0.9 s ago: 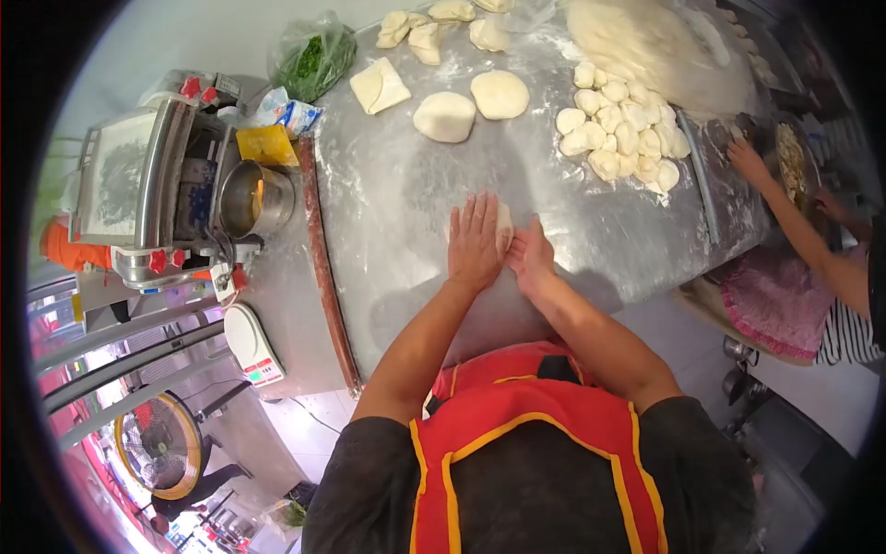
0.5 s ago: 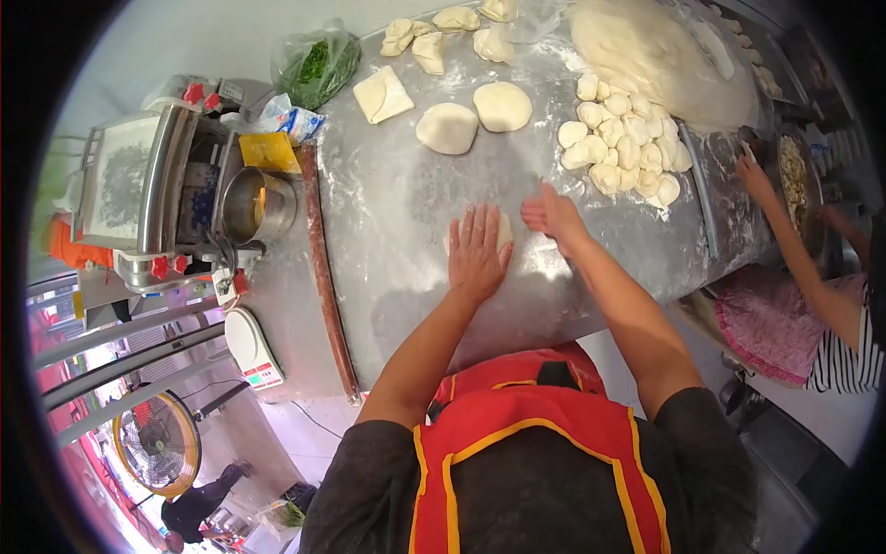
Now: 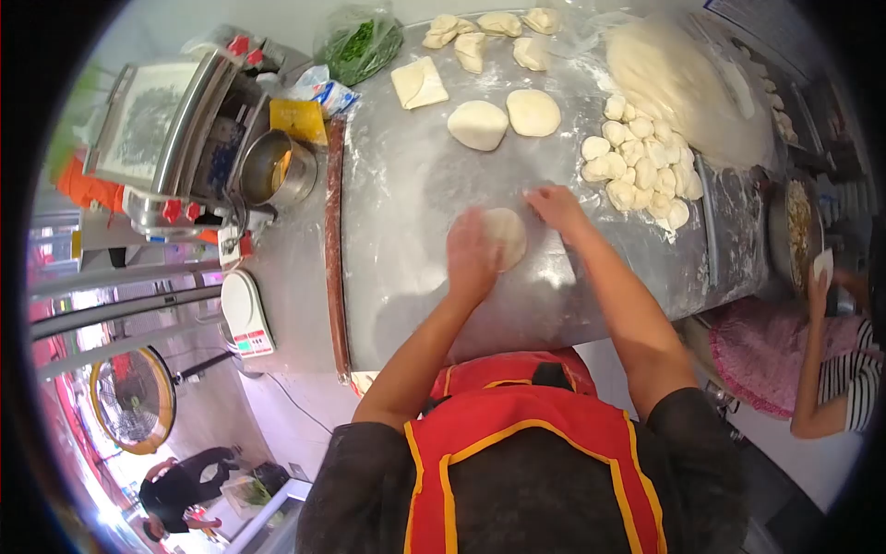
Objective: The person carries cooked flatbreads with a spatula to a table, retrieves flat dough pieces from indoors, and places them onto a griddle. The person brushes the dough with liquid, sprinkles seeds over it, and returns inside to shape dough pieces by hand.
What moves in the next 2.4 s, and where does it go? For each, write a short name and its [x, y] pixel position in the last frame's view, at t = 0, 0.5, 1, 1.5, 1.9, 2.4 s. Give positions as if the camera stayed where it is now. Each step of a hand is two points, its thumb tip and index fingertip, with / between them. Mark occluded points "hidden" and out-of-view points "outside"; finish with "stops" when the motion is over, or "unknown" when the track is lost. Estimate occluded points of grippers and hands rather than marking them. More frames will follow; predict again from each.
round flattened dough piece: [496, 240] [464, 253] [462, 252] [460, 251] [381, 160] [349, 155]
square folded dough piece: [418, 83] [418, 83] [418, 83] [418, 83] [418, 83] [437, 77]
left hand: [500, 242]/[480, 211] [475, 258]/[450, 223] [478, 267]/[445, 233] [487, 280]/[474, 243] [406, 175]/[384, 148] [389, 227]/[359, 212]
right hand: [524, 192]/[525, 201] [510, 242]/[520, 229] [493, 235]/[498, 220] [488, 246]/[490, 234] [472, 168]/[473, 160] [435, 75]/[442, 79]

